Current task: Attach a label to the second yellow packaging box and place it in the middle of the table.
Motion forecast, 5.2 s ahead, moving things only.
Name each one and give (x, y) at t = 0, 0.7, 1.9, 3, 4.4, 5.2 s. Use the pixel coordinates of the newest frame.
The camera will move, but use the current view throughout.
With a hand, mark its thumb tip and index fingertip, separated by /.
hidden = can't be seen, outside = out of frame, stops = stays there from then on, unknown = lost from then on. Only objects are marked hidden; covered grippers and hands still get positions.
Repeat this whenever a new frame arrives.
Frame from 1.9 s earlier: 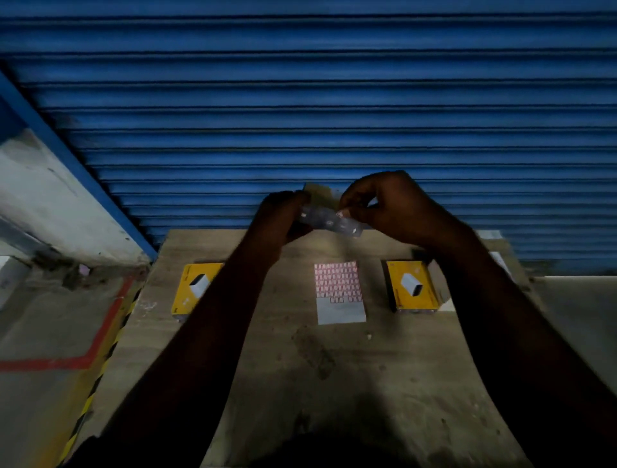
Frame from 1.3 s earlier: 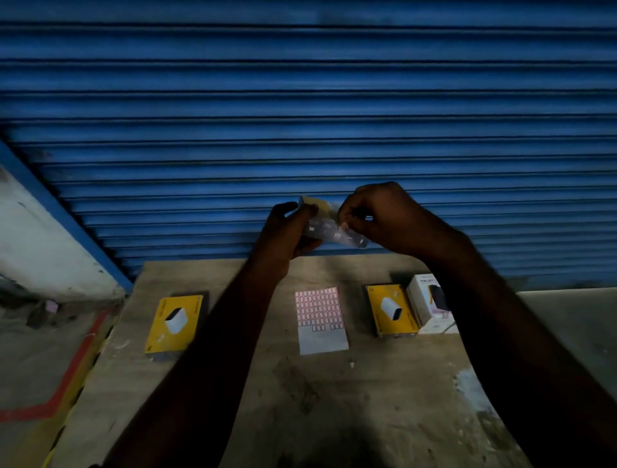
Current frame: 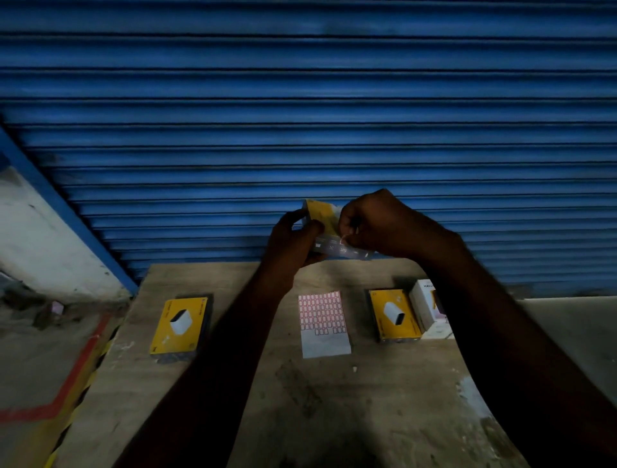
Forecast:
yellow packaging box: (333, 230) (336, 225) (329, 221) (335, 200) (363, 257) (388, 296)
small pink and white label: (344, 241) (341, 244) (331, 236) (334, 237) hidden hidden
left hand: (320, 220)/(311, 208) (316, 227)/(308, 208) (314, 220)/(314, 211) (326, 229)/(303, 201) (350, 251)/(342, 240) (384, 306)/(373, 288)
right hand: (350, 240)/(346, 239) (338, 244)/(351, 216) (332, 236)/(339, 212) (336, 236)/(365, 188) (393, 237)/(389, 232) (410, 311)/(417, 300)

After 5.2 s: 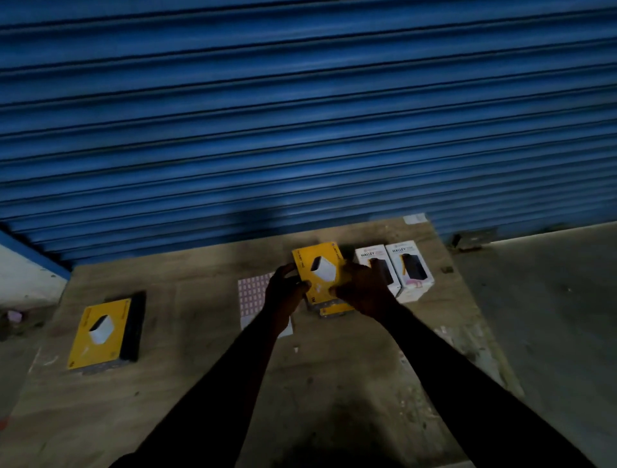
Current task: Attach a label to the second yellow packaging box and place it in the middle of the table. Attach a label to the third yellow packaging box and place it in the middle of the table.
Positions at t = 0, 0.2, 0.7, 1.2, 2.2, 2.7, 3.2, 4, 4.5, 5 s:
yellow packaging box: (321, 273) (322, 275) (326, 280) (329, 285) stops
yellow packaging box: (100, 334) (100, 334) (100, 334) (100, 334) (99, 334) (98, 329) (107, 323) (182, 227) (198, 214) (187, 206)
small pink and white label: hidden hidden hidden hidden hidden hidden hidden (168, 213) (191, 189) (173, 183)

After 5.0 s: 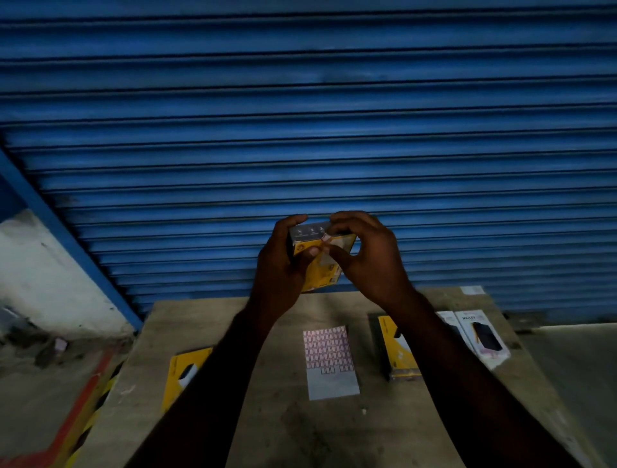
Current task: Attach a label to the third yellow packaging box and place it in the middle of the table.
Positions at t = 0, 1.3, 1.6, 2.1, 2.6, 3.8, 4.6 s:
yellow packaging box: (319, 257) (321, 261) (320, 260) (321, 259) (319, 267) (323, 271) (324, 286)
small pink and white label: (325, 238) hidden hidden hidden hidden (337, 248) (334, 259)
left hand: (315, 247)/(303, 217) (319, 254)/(305, 227) (315, 257)/(304, 228) (321, 257)/(311, 230) (321, 260)/(308, 233) (323, 265)/(310, 234) (324, 268)/(315, 240)
right hand: (326, 245)/(328, 229) (334, 249)/(331, 241) (331, 245)/(329, 237) (339, 245)/(334, 243) (342, 243)/(337, 246) (347, 246)/(340, 245) (342, 259)/(339, 256)

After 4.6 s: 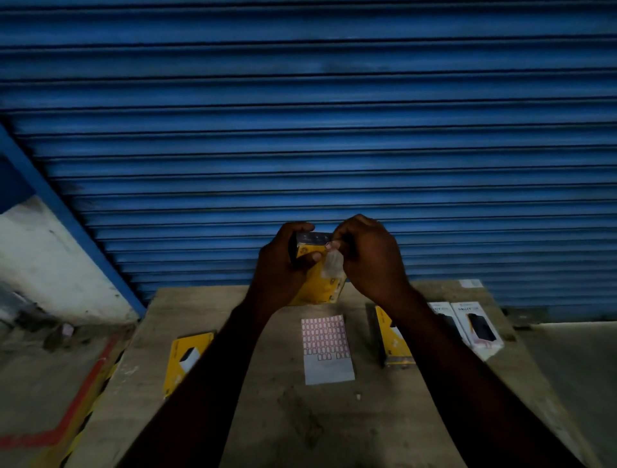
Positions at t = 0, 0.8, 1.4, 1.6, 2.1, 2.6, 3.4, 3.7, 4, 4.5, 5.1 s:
small pink and white label: (330, 245) (326, 238) (325, 240) (325, 239) (325, 238) (324, 237) (328, 239) (329, 232) (332, 234) (329, 237) (326, 240)
left hand: (320, 253)/(311, 226) (312, 241)/(314, 234) (313, 241)/(315, 235) (314, 239)/(317, 233) (309, 232)/(312, 229) (308, 235)/(311, 229) (312, 242)/(315, 235) (314, 238)/(314, 230) (317, 239)/(317, 231) (322, 247)/(319, 242) (312, 241)/(310, 239)
right hand: (338, 245)/(334, 242) (335, 239)/(333, 226) (329, 240)/(326, 237) (331, 241)/(327, 237) (327, 239)/(326, 235) (323, 242)/(326, 235) (320, 248)/(326, 213) (326, 240)/(332, 226) (332, 240)/(335, 228) (335, 239)/(337, 233) (345, 227)/(339, 230)

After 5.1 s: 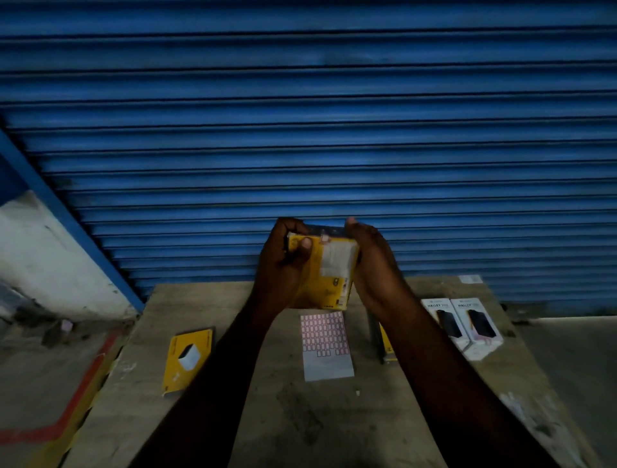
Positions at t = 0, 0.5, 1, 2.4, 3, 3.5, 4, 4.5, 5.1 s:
yellow packaging box: (323, 268) (321, 269) (318, 265) (299, 255) (321, 247) (320, 247) (314, 243) (319, 253) (317, 251)
small pink and white label: (325, 237) (318, 235) (314, 237) (289, 217) hidden hidden hidden hidden hidden
small pink and white label: hidden hidden hidden (316, 291) (326, 253) (320, 243) (319, 243) (345, 233) (334, 245)
left hand: (310, 238)/(309, 236) (311, 238)/(301, 221) (308, 235)/(292, 218) (299, 247)/(261, 218) (320, 274)/(313, 233) (316, 264)/(309, 231) (316, 264)/(311, 228) (316, 275)/(313, 242) (321, 275)/(319, 240)
right hand: (345, 224)/(339, 227) (322, 235)/(339, 221) (324, 251)/(336, 229) (319, 240)/(317, 243) (343, 238)/(332, 242) (313, 257)/(320, 233) (321, 243)/(321, 235) (343, 235)/(338, 235) (330, 246)/(330, 246)

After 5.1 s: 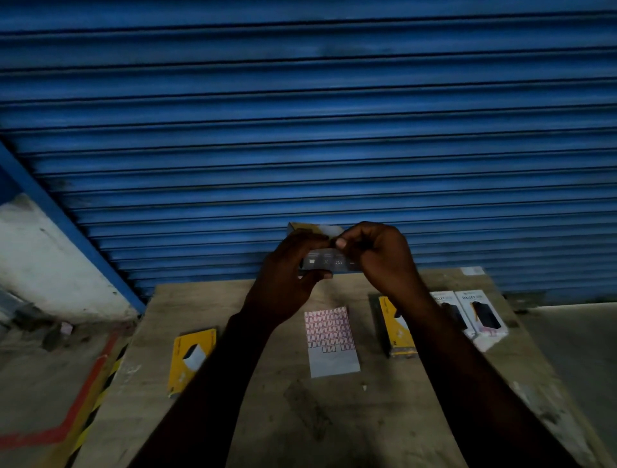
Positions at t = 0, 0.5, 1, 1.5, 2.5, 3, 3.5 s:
small pink and white label: (340, 241) (365, 214) (347, 229) (340, 243) (334, 242) stops
right hand: (337, 242)/(336, 242) (362, 215)/(363, 219) (345, 234)/(338, 222) (340, 239)/(336, 235) (332, 245)/(328, 234) (330, 250)/(338, 219) (329, 245)/(340, 220)

